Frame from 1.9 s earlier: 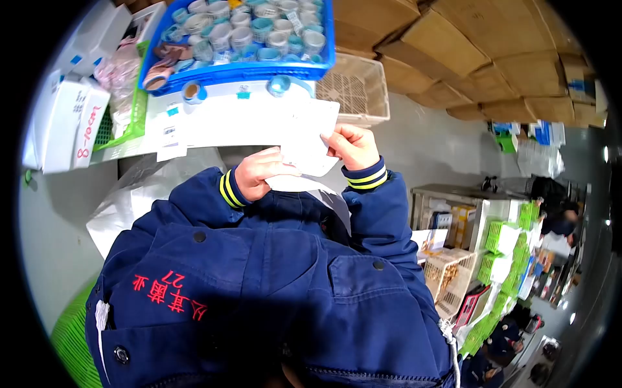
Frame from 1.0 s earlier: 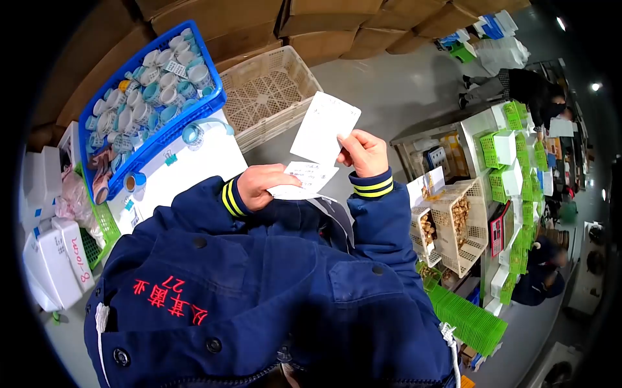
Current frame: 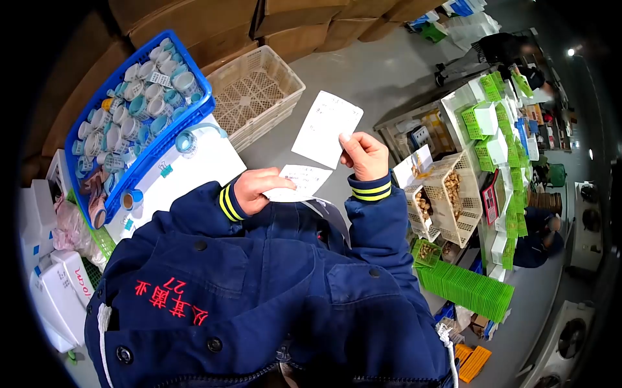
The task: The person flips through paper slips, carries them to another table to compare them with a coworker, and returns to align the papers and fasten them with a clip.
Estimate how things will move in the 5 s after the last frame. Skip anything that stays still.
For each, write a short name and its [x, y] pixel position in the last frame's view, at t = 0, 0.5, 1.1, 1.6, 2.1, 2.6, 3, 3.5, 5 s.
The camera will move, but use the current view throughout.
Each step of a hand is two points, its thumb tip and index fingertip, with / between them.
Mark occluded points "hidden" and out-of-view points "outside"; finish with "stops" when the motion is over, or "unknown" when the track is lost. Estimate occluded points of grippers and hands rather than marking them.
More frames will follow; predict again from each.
small handwritten paper slip: [328, 129] [333, 121] [331, 130] [401, 117] [444, 102] [440, 44] [455, 39] [473, 39] [500, 56]
stack of handwritten papers: [301, 186] [301, 184] [312, 178] [401, 146] [452, 120] [444, 53] [459, 47] [468, 35] [487, 45]
left hand: [272, 191]/[292, 187] [273, 190]/[291, 185] [293, 182]/[307, 172] [387, 146]/[401, 144] [445, 116]/[451, 118] [432, 46]/[442, 50] [453, 41]/[458, 44] [464, 32]/[467, 34] [483, 41]/[487, 43]
right hand: [345, 137]/[342, 147] [350, 130]/[346, 140] [347, 137]/[345, 140] [410, 126]/[407, 132] [449, 109]/[444, 113] [446, 50]/[440, 49] [459, 43]/[455, 43] [475, 42]/[472, 43] [500, 57]/[499, 57]

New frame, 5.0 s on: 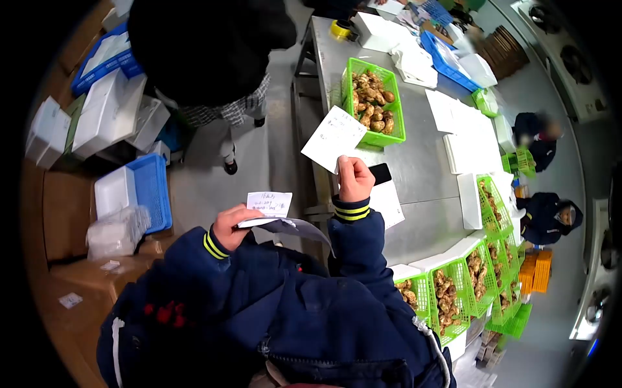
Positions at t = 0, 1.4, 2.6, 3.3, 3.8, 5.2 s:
small handwritten paper slip: [333, 139] [441, 152] [425, 120] [433, 127] [439, 126] [431, 128]
stack of handwritten papers: [270, 212] [373, 183] [363, 163] [369, 173] [368, 169] [373, 175]
left hand: [248, 225]/[261, 215] [354, 183]/[372, 181] [339, 160]/[360, 161] [342, 170]/[364, 172] [346, 171]/[365, 169] [345, 177]/[364, 174]
right hand: [343, 157]/[339, 165] [442, 169]/[436, 173] [428, 138]/[422, 142] [432, 144]/[426, 147] [438, 140]/[432, 144] [431, 144]/[426, 149]

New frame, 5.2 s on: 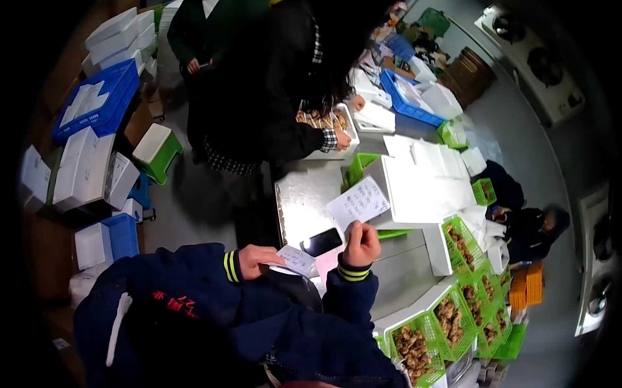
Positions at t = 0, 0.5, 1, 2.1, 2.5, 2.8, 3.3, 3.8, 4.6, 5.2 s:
small handwritten paper slip: [358, 205] [344, 206] [341, 205] [339, 205] [336, 208] [332, 206] [331, 204] [324, 206] [310, 208] [309, 206]
stack of handwritten papers: [295, 263] [297, 261] [298, 262] [301, 262] [302, 262] [304, 264] [303, 264] [302, 264] [313, 270] [318, 261]
left hand: [268, 266]/[284, 265] [273, 266]/[284, 263] [278, 270]/[286, 265] [276, 267]/[288, 264] [278, 267]/[290, 264] [277, 268]/[291, 265] [274, 270]/[293, 267] [276, 269]/[294, 266] [280, 264]/[303, 266] [290, 255]/[313, 262]
right hand: [357, 223]/[353, 229] [346, 224]/[341, 231] [344, 224]/[339, 232] [342, 224]/[337, 228] [339, 227]/[334, 230] [336, 226]/[331, 228] [333, 225]/[328, 227] [326, 226]/[320, 229] [315, 227]/[313, 229] [312, 229]/[312, 230]

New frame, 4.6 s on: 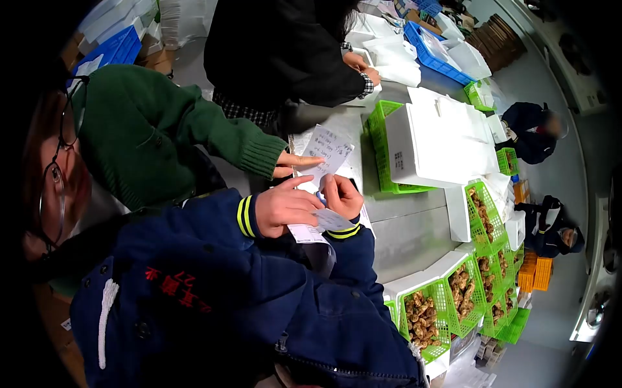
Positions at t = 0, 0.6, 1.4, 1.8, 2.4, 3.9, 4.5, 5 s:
small handwritten paper slip: [324, 155] [323, 153] [332, 152] [352, 152] [417, 176] [380, 169] [325, 183] [355, 182]
stack of handwritten papers: [325, 227] [331, 218] [328, 216] [318, 197] [321, 175] [314, 173] [310, 162] [303, 182]
left hand: [287, 219]/[313, 223] [299, 209]/[324, 218] [309, 221]/[319, 214] [296, 191]/[308, 182] [300, 156]/[310, 157] [303, 157]/[314, 158] [301, 148]/[312, 147] [297, 157]/[307, 157]
right hand: [330, 177]/[327, 179] [326, 179]/[326, 180] [336, 175]/[332, 178] [354, 175]/[375, 160] [418, 198]/[422, 191] [360, 186]/[367, 183] [325, 204]/[324, 196] [344, 206]/[348, 199]

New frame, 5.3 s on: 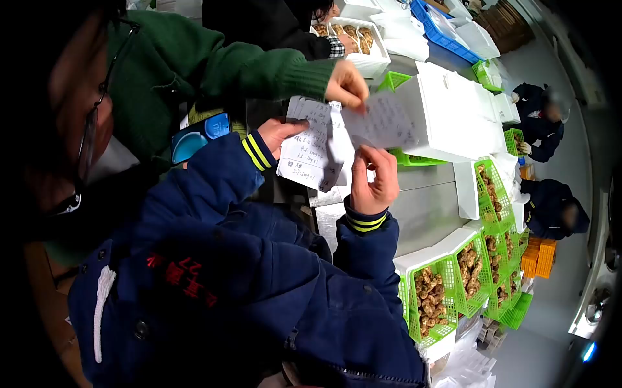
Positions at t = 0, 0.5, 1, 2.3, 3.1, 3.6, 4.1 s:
larger handwritten paper slip: [311, 147] [318, 151] [321, 153] [370, 156] [378, 162] [381, 163] [377, 174]
right hand: [361, 158]/[365, 150] [336, 160]/[341, 161] [342, 164]/[343, 162] [389, 167]/[395, 157] [395, 174]/[417, 161] [398, 177]/[411, 162] [394, 189]/[394, 181]

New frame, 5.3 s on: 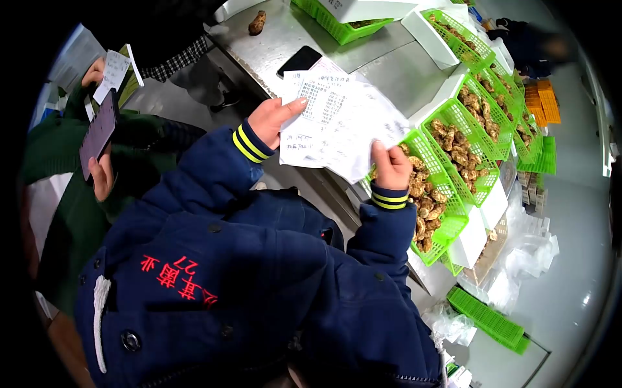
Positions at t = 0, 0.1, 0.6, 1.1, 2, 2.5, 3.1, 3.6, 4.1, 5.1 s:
stack of handwritten papers: [315, 118] [316, 118] [313, 122] [319, 127] [330, 126] [322, 141] [325, 141] [335, 146] [333, 144] [309, 144]
larger handwritten paper slip: [367, 131] [386, 134] [393, 131] [382, 147] [341, 152] [387, 153] [381, 153] [342, 159] [340, 156] [306, 150]
left hand: [303, 100]/[318, 103] [302, 100]/[317, 102] [294, 109]/[307, 108] [298, 122]/[310, 116] [313, 135]/[317, 127] [311, 126]/[320, 124] [313, 135]/[320, 128] [311, 131]/[323, 134] [314, 142]/[322, 138] [302, 137]/[307, 128]
right hand: [376, 146]/[372, 141] [399, 145]/[396, 139] [411, 144]/[447, 128] [394, 163]/[400, 141] [361, 165]/[357, 146] [397, 156]/[399, 145] [388, 166]/[387, 154] [369, 171]/[359, 154] [362, 164]/[359, 150] [345, 135]/[353, 119]

